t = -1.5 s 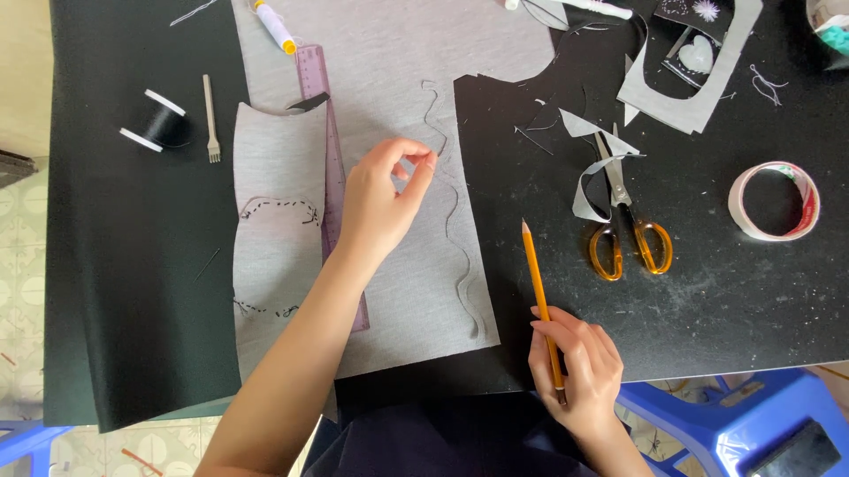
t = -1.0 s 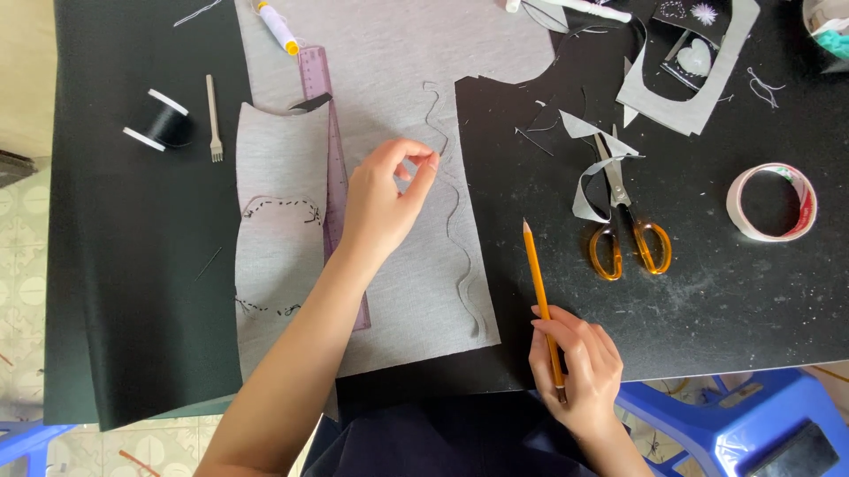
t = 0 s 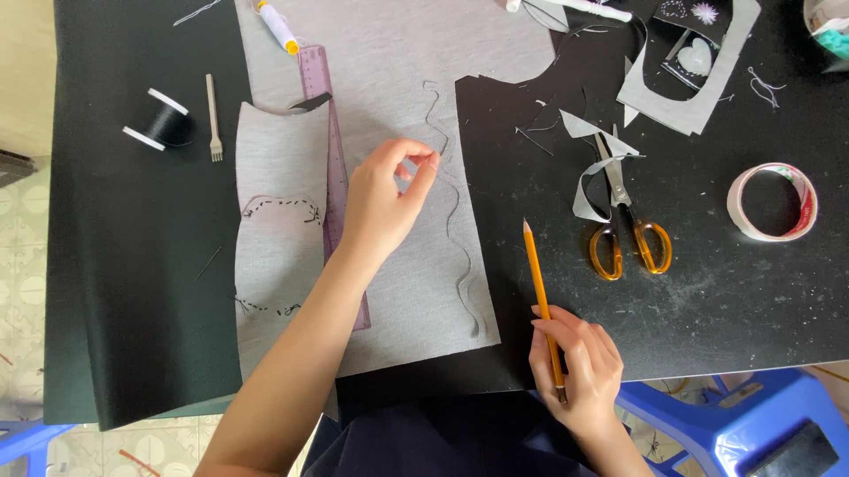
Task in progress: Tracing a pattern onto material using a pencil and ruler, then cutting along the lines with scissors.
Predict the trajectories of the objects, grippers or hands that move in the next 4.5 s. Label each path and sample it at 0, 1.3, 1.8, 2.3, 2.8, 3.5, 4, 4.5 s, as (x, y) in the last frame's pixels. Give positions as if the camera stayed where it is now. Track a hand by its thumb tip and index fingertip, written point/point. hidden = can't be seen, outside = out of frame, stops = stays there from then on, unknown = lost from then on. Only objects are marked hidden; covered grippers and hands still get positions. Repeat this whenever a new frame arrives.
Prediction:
yellow pencil: (544, 307) (544, 308) (544, 308) (544, 308) (544, 308) (544, 308) (544, 308) (565, 313)
left hand: (433, 161)/(435, 161) (435, 161)/(435, 163) (434, 161)/(434, 162) (434, 161)/(434, 162) (434, 160)/(434, 162) (435, 161)/(435, 162) (434, 160)/(434, 161) (442, 161)/(437, 125)
right hand: (540, 330)/(540, 324) (540, 330)/(539, 325) (540, 330)/(540, 326) (541, 331)/(539, 326) (541, 330)/(539, 325) (540, 329)/(541, 325) (541, 330)/(540, 325) (562, 339)/(560, 329)

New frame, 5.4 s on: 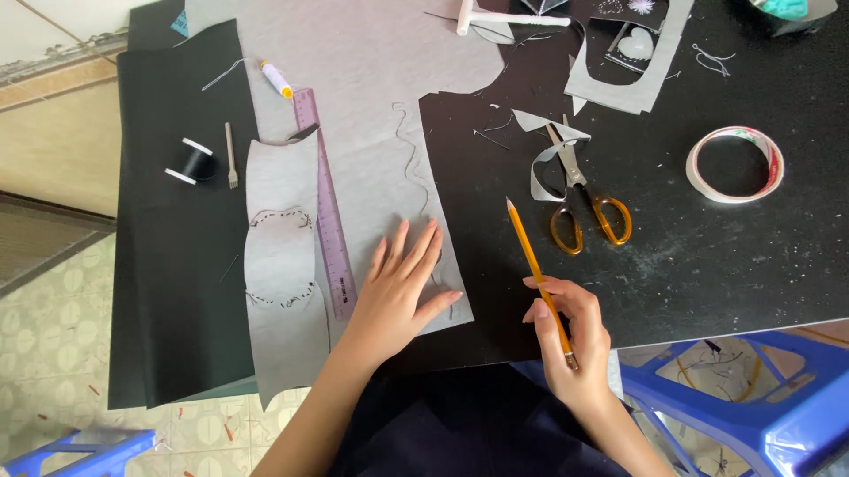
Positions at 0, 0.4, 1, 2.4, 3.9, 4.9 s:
yellow pencil: (541, 282) (540, 282) (539, 281) (544, 282) (464, 72) (454, 80)
left hand: (457, 295)/(441, 233) (457, 295)/(442, 235) (458, 296)/(443, 235) (421, 191)/(407, 152) (391, 135)/(402, 116) (392, 136)/(401, 117)
right hand: (541, 308)/(544, 288) (540, 309)/(543, 286) (537, 308)/(541, 285) (545, 308)/(548, 291) (471, 55)/(458, 72) (456, 61)/(445, 81)

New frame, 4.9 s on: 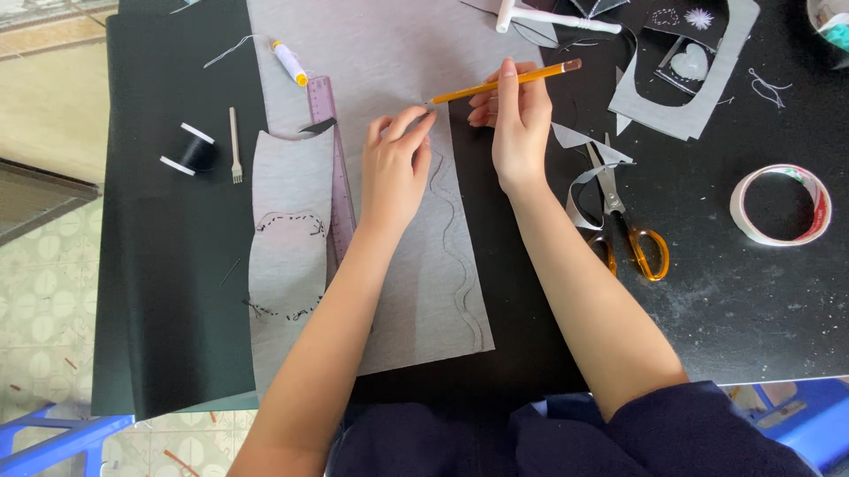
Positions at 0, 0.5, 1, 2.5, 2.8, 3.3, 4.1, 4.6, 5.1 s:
yellow pencil: (504, 83) (504, 82) (544, 72) outside outside (498, 280) (546, 294) (554, 295) (553, 296)
orange-handled scissors: (614, 211) (614, 211) (614, 211) (792, 229) (732, 257) (434, 240) (423, 180) (434, 144) (429, 145)
left hand: (422, 137)/(434, 116) (423, 137)/(434, 116) (421, 134)/(435, 115) (411, 131)/(422, 111) (384, 145)/(396, 118) (441, 214)/(419, 177) (418, 162)/(401, 113) (434, 140)/(440, 110) (427, 143)/(431, 113)
right hand: (511, 64)/(492, 84) (510, 65)/(493, 81) (556, 63)/(528, 46) outside/(819, 219) (764, 378)/(774, 247) (431, 315)/(474, 322) (484, 323)/(514, 337) (495, 327)/(532, 341) (494, 328)/(530, 342)

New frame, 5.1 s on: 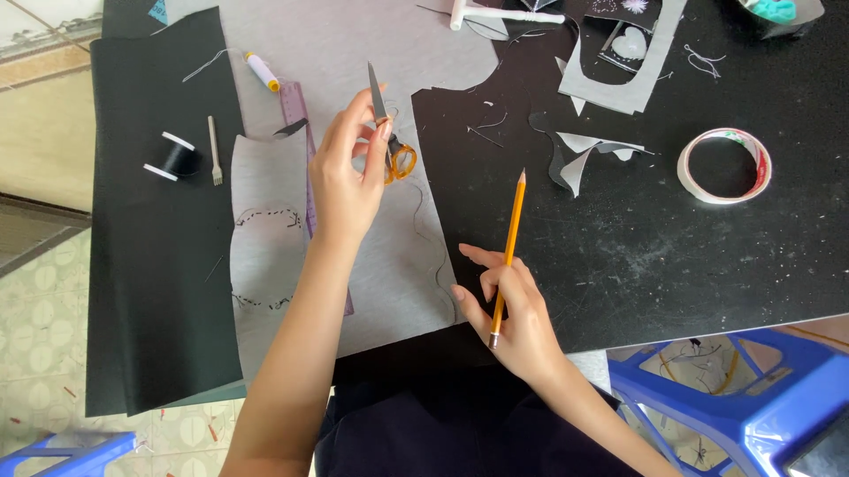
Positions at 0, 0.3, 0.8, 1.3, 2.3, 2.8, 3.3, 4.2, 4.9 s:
yellow pencil: (508, 258) (511, 261) (531, 233) (533, 231) (490, 63) (468, 60) (468, 62) (472, 56) (463, 61)
orange-handled scissors: (390, 134) (387, 134) (384, 134) (366, 74) (347, 57) (354, 59) (358, 59) (337, 64) (349, 150)
left hand: (381, 126)/(381, 97) (385, 126)/(376, 93) (381, 127)/(371, 92) (356, 63)/(350, 36) (340, 44)/(320, 13) (345, 42)/(333, 35) (345, 37)/(333, 37) (319, 36)/(292, 13) (361, 117)/(363, 131)
right hand: (457, 294)/(491, 302) (503, 289)/(487, 294) (579, 264)/(532, 225) (567, 257)/(534, 225) (484, 57)/(484, 59) (470, 48)/(463, 55) (466, 50)/(465, 57) (473, 41)/(470, 53) (461, 45)/(457, 58)

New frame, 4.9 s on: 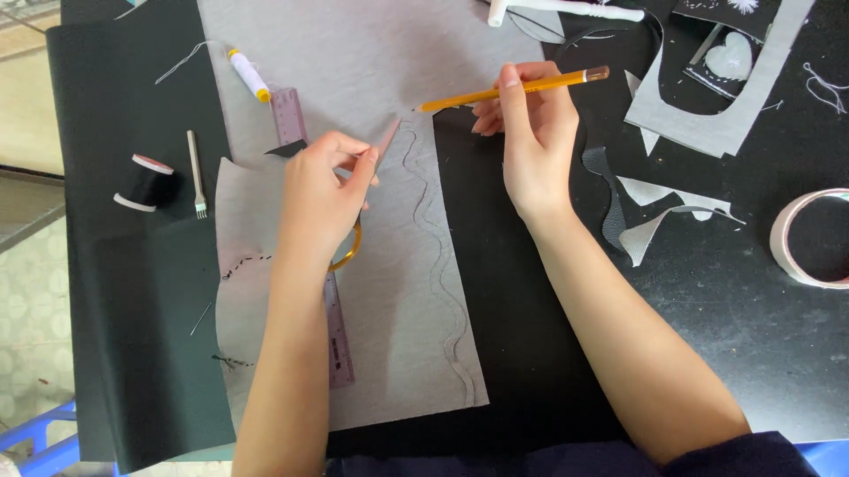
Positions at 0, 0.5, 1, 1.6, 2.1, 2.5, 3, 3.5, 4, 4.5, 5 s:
yellow pencil: (509, 91) (507, 92) (502, 93) (500, 93) (505, 94) (508, 97) (507, 105) stops
orange-handled scissors: (356, 192) (361, 192) (363, 192) (363, 193) (363, 193) (362, 194) (364, 196) (362, 201) (369, 208) stops
left hand: (370, 151)/(373, 167) (377, 156)/(379, 170) (378, 158)/(381, 171) (378, 159)/(384, 168) (379, 156)/(384, 168) (378, 156)/(383, 168) (377, 157)/(383, 170) (378, 158)/(380, 173) (387, 169)/(390, 178) stops
right hand: (509, 72)/(501, 83) (503, 74)/(495, 85) (496, 77)/(492, 88) (494, 76)/(489, 89) (499, 75)/(497, 88) (505, 78)/(500, 93) (497, 89)/(500, 100) (500, 91)/(499, 101) stops

